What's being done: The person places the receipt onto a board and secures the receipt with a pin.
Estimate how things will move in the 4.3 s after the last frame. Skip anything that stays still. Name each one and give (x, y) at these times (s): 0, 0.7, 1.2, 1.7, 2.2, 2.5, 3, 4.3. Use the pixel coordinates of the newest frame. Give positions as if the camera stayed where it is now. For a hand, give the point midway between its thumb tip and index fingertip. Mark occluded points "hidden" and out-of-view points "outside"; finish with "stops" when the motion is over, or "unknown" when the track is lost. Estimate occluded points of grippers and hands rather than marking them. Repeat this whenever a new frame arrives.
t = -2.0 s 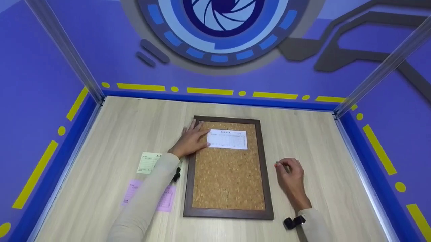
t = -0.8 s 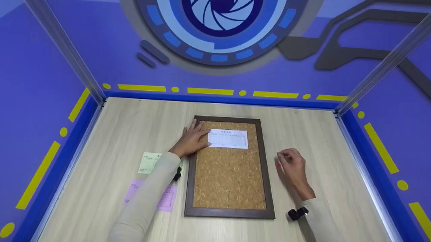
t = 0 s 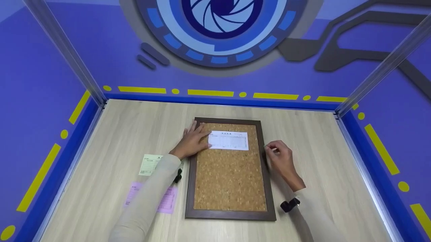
green push pin: (266, 147) (252, 142) (243, 139) (237, 136) (235, 133) (234, 133) (233, 131) (228, 134)
right hand: (268, 150) (252, 145) (246, 142) (241, 140) (238, 137) (236, 135) (236, 133) (232, 136)

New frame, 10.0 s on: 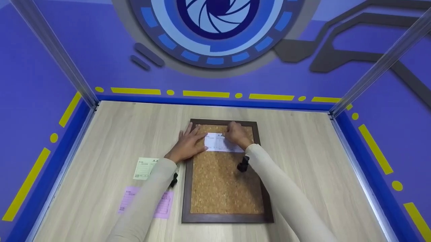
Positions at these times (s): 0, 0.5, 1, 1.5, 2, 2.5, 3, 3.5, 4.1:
right hand: (230, 138) (230, 138) (226, 137) (226, 138) (226, 138) (226, 138) (227, 138) (231, 141) (240, 144)

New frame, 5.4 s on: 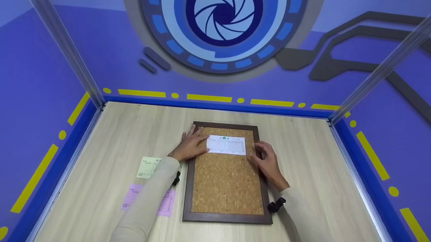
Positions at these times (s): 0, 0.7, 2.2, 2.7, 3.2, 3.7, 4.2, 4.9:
left hand: (211, 144) (211, 144) (211, 144) (211, 144) (210, 145) (205, 145) (198, 144) (178, 154)

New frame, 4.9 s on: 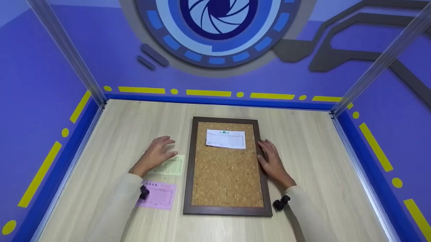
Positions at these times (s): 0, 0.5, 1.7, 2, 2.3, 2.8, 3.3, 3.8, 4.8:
left hand: (178, 150) (159, 154) (153, 157) (153, 158) stops

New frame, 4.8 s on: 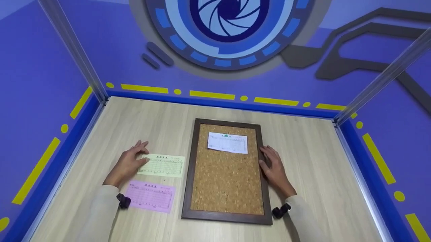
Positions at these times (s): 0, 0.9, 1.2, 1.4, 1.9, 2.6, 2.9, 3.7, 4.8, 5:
light green receipt: (161, 165) (161, 166) (160, 165) (161, 164) (162, 162) (162, 166) (159, 165) (158, 154) (157, 148) (158, 147)
left hand: (151, 160) (150, 158) (149, 159) (149, 159) (147, 161) (147, 161) (147, 159) (144, 148) (141, 142) (141, 141)

